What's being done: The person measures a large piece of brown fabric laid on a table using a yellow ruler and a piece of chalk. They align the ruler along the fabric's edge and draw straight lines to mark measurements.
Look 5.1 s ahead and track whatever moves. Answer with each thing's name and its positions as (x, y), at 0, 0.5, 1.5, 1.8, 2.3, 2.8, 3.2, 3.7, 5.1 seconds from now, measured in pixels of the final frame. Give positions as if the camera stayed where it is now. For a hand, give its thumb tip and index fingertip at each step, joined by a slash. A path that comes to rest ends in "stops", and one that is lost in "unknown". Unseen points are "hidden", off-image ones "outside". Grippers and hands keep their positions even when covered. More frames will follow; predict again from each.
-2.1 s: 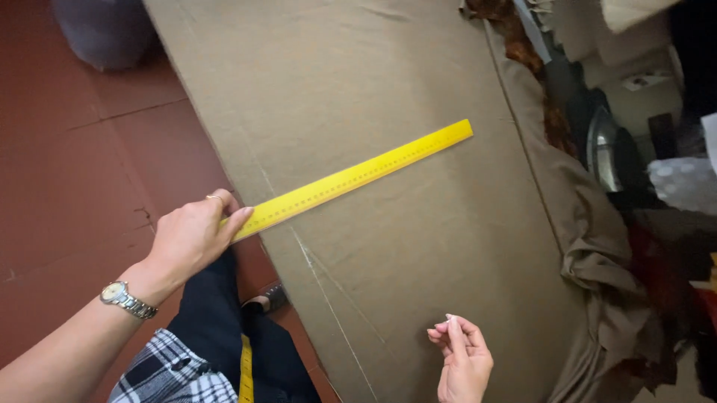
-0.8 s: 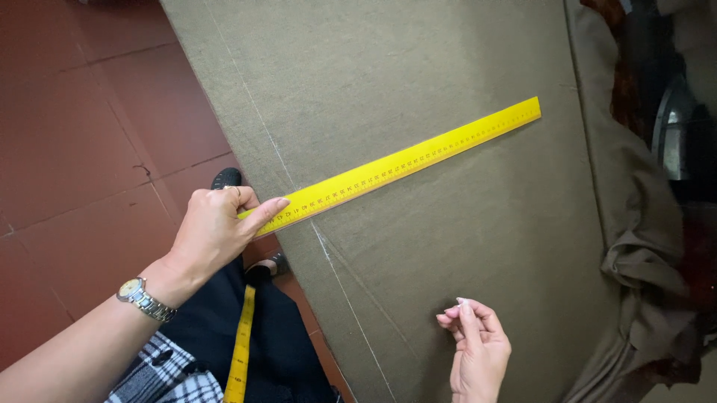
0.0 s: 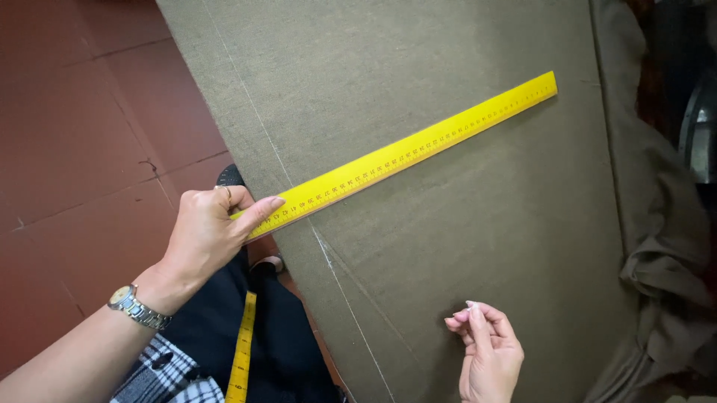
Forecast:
yellow ruler: (389, 160) (390, 168) (392, 167) (391, 167) (388, 168) (426, 147) (443, 139) (457, 131) (435, 137)
small white chalk piece: (470, 303) (469, 302) (470, 301) (470, 302) (474, 301) (576, 187) (596, 99) (572, 86) (573, 86)
left hand: (277, 203)/(256, 227) (279, 207)/(257, 227) (282, 206)/(259, 224) (282, 207)/(257, 224) (271, 204)/(238, 230) (419, 132)/(407, 127) (497, 119)/(504, 110) (507, 121)/(544, 92) (502, 116)/(552, 89)
right hand: (476, 311)/(470, 306) (474, 309)/(469, 304) (474, 309)/(469, 303) (475, 309)/(469, 303) (480, 308)/(475, 301) (578, 192)/(570, 191) (598, 99)/(592, 98) (573, 88)/(572, 85) (581, 86)/(577, 85)

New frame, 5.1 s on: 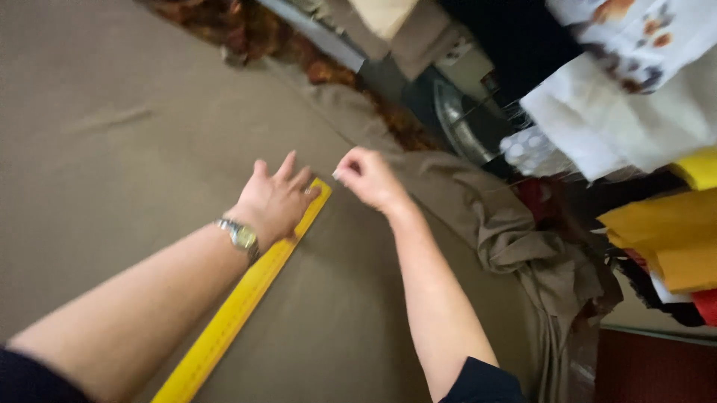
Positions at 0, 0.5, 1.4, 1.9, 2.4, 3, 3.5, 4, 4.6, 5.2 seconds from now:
yellow ruler: (241, 300) (205, 367) (202, 363) (199, 373) (211, 393) (215, 386) (215, 387) (217, 384) (219, 384) (224, 383)
small white chalk piece: (336, 176) (401, 270) (398, 301) (399, 301) (396, 304) (393, 314) (390, 313) stops
left hand: (291, 240)/(317, 193) (188, 324)/(170, 296) outside outside outside outside outside outside outside outside
right hand: (341, 174)/(339, 172) (399, 270)/(401, 260) (402, 307)/(403, 298) (403, 306)/(404, 298) (399, 308)/(400, 300) (394, 317)/(394, 313) (392, 316)/(392, 312) (393, 318)/(394, 314) (390, 319)/(390, 315) (388, 319)/(387, 316)

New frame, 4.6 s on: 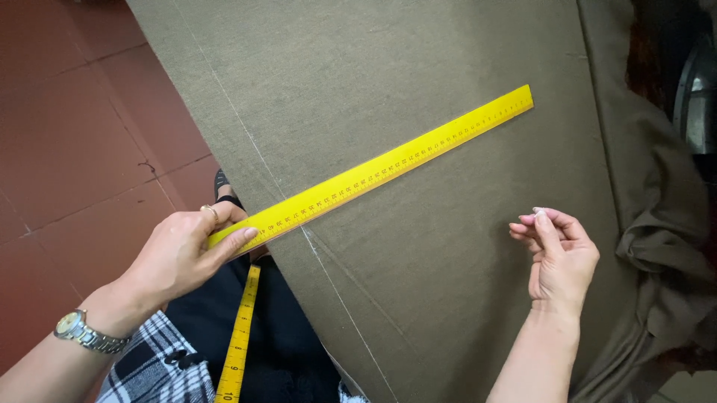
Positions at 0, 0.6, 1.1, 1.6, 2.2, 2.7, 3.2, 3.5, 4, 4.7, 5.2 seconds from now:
yellow ruler: (366, 176) (367, 179) (368, 182) (369, 179) (370, 178) (369, 179) (359, 189) (368, 179) (408, 158) (398, 166) (393, 170)
small white chalk piece: (538, 210) (534, 210) (534, 211) (532, 210) (534, 210) (532, 210) (548, 187) (562, 127) (544, 94) stops
left hand: (255, 234)/(249, 236) (251, 237)/(247, 236) (253, 237)/(249, 238) (253, 236)/(251, 236) (254, 235)/(249, 236) (252, 237)/(247, 235) (334, 132)/(329, 123) (459, 122)/(460, 108) (485, 124)/(505, 106) (477, 131)/(512, 105) (476, 129)/(512, 104)
right hand: (537, 214)/(537, 211) (535, 213)/(533, 211) (533, 214)/(533, 210) (532, 213)/(531, 211) (533, 214)/(533, 212) (533, 213)/(532, 212) (548, 188)/(550, 187) (563, 128)/(563, 127) (546, 96)/(547, 92) (538, 98)/(536, 97) (541, 99)/(540, 102)

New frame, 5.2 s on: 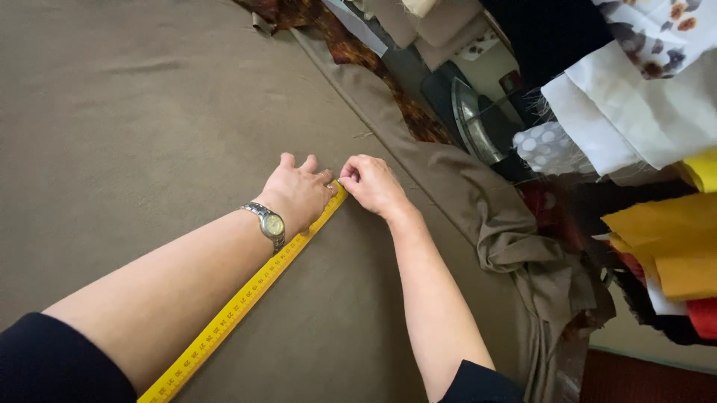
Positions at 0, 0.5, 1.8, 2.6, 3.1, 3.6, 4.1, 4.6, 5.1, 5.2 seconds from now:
yellow ruler: (237, 305) (215, 322) (189, 342) (224, 312) (95, 202) outside outside outside outside outside
small white chalk piece: (342, 180) (397, 271) (385, 377) (388, 372) (370, 340) (259, 270) (175, 213) (130, 183) (154, 193) (166, 191)
left hand: (301, 231)/(324, 196) (310, 215)/(326, 193) outside outside outside outside outside outside outside outside
right hand: (345, 184)/(346, 184) (403, 273)/(403, 269) (385, 386)/(386, 377) (390, 378)/(385, 373) (370, 343)/(370, 344) (257, 271)/(258, 274) (168, 220)/(181, 216) (124, 189)/(133, 186) (149, 201)/(159, 197) (161, 198)/(171, 195)

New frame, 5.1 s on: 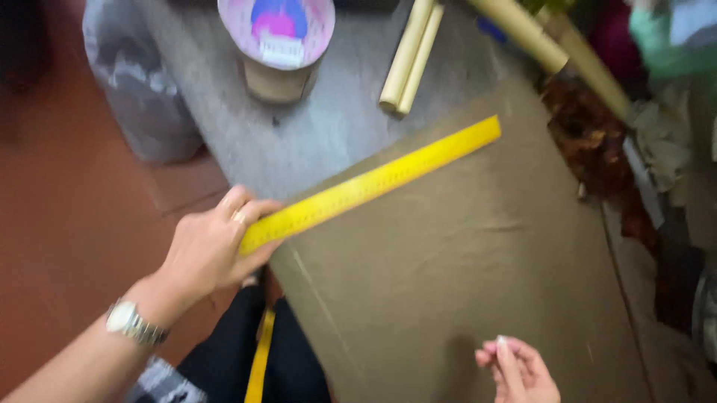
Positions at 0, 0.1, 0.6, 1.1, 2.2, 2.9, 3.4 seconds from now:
small white chalk piece: (501, 340) (503, 336) (491, 317) (486, 308) (486, 303) (487, 300) (488, 296)
left hand: (278, 245)/(276, 209) (262, 240)/(253, 208) (264, 240)/(245, 241) stops
right hand: (501, 349)/(501, 342) (504, 345)/(502, 338) (490, 320)/(494, 315) (483, 312)/(484, 299) (483, 305)/(483, 298) (486, 305)/(487, 299) (488, 300)/(484, 298)

